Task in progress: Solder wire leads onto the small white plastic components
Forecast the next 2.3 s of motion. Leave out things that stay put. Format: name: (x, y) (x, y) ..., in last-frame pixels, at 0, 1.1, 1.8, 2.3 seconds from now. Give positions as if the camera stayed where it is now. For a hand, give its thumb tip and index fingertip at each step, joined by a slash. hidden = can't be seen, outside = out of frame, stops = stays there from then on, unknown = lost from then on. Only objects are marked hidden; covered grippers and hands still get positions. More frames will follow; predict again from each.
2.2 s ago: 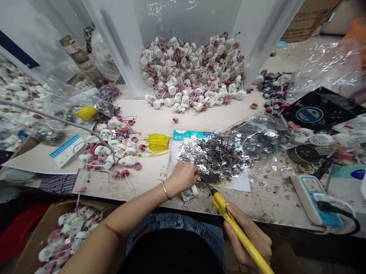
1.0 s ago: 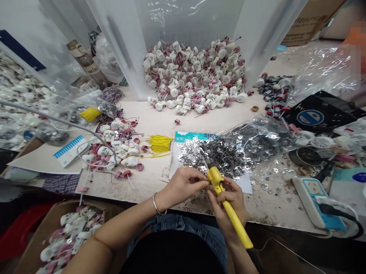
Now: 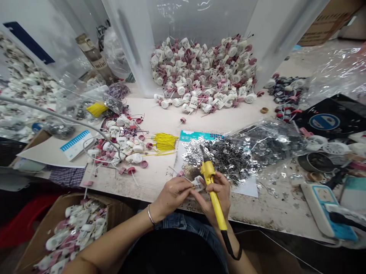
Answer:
yellow soldering iron: (214, 194) (233, 241) (228, 243) (226, 220)
left hand: (191, 186)/(195, 187) (187, 192)/(190, 195) stops
right hand: (196, 188)/(205, 189) (235, 251)/(232, 236) (230, 250)/(219, 233) (213, 210)/(211, 214)

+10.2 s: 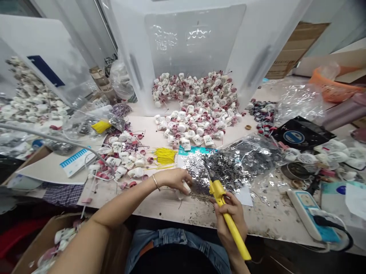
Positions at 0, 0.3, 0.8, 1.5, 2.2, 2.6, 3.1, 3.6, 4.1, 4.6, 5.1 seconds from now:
yellow soldering iron: (226, 215) (197, 198) (209, 203) (214, 204) (232, 246) (231, 247) (236, 242) (211, 205) (209, 210) (228, 226) (224, 227)
white plastic component with wires and pink cap: (185, 189) (184, 191) (195, 195) (197, 197) (199, 194) (199, 195) (198, 196) (197, 197) (194, 199) stops
left hand: (187, 193)/(192, 185) (177, 189)/(174, 192) (170, 197)/(168, 203) (190, 207)/(191, 211) (192, 199)/(194, 205) (192, 199)/(193, 206) (193, 199)/(193, 202) (192, 202)/(192, 200) (188, 187)/(188, 192) (186, 185)/(186, 189) (185, 186)/(185, 189)
right hand: (218, 207)/(219, 214) (191, 194)/(192, 196) (200, 196)/(200, 198) (204, 199)/(206, 200) (232, 252)/(229, 233) (231, 256)/(227, 234) (232, 251)/(239, 232) (202, 199)/(204, 202) (199, 201)/(201, 205) (220, 218)/(219, 207) (216, 220)/(215, 206)

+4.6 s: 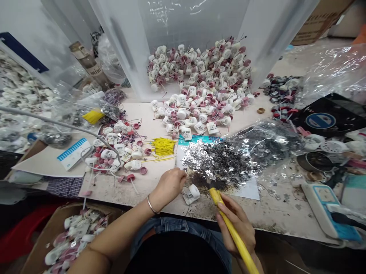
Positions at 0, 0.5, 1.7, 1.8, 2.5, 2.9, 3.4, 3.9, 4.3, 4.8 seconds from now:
yellow soldering iron: (229, 225) (225, 225) (223, 230) (221, 229) (207, 212) (228, 192) (214, 194) (213, 201) (232, 210) (235, 235)
left hand: (185, 178)/(186, 181) (185, 178)/(184, 182) (180, 180)/(182, 185) (180, 181)/(182, 186) (183, 180)/(182, 184) (185, 182)/(183, 184) (167, 158)/(168, 160) (179, 167)/(184, 165) (192, 175)/(191, 178) (194, 180)/(193, 182)
right hand: (221, 214)/(220, 204) (217, 216)/(215, 203) (214, 221)/(207, 207) (213, 221)/(206, 206) (196, 202)/(194, 205) (228, 193)/(221, 187) (208, 189)/(203, 185) (209, 194)/(206, 194) (219, 200)/(225, 194) (228, 230)/(228, 219)

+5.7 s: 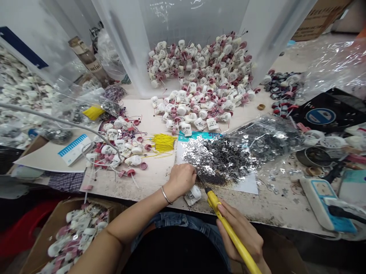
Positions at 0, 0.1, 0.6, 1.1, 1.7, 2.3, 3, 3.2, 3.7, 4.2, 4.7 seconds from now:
yellow soldering iron: (228, 228) (230, 228) (227, 216) (205, 202) (204, 192) (214, 210) (216, 234) (213, 236) (221, 224) (224, 215) (219, 204)
white plastic component with wires and pink cap: (193, 196) (193, 196) (193, 196) (189, 194) (189, 183) (184, 184) (185, 182) (185, 183) (184, 183) (169, 190) hidden
left hand: (193, 174)/(193, 177) (193, 174)/(193, 177) (191, 181)/(193, 185) (180, 179)/(186, 176) (183, 187)/(187, 188) (178, 191)/(180, 192) (179, 187)/(180, 191) (179, 187)/(180, 192) (178, 189)/(178, 193) (168, 198)/(170, 181) (147, 190)/(146, 185)
right hand: (223, 220)/(221, 207) (225, 222)/(224, 209) (215, 203)/(213, 203) (197, 193)/(198, 197) (189, 187)/(195, 187) (204, 200)/(205, 196) (218, 238)/(209, 222) (214, 241)/(203, 224) (215, 223)/(222, 209) (211, 208)/(218, 190) (209, 199)/(213, 181)

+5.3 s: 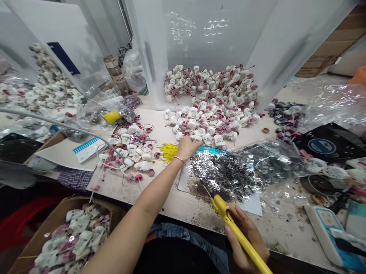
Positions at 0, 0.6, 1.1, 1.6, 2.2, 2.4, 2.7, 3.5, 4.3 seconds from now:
yellow soldering iron: (236, 229) (223, 211) (206, 210) (212, 207) (212, 206) (212, 208) (225, 232) (235, 256) (211, 213)
white plastic component with wires and pink cap: (196, 139) (203, 193) (193, 198) (195, 197) (197, 197) (196, 195) (197, 196) (198, 196) (196, 199)
left hand: (202, 142)/(195, 145) (201, 201)/(201, 188) (173, 196)/(178, 190) (188, 224)/(179, 221) (182, 200)/(182, 202) (188, 202)/(190, 205) (189, 204)/(189, 209) (191, 202)/(191, 207) (192, 199)/(192, 202)
right hand: (227, 224)/(234, 209) (210, 204)/(217, 208) (200, 202)/(197, 204) (203, 198)/(203, 202) (199, 199)/(203, 201) (196, 201)/(202, 204) (213, 222)/(216, 216) (237, 265)/(229, 241) (204, 204)/(201, 206)

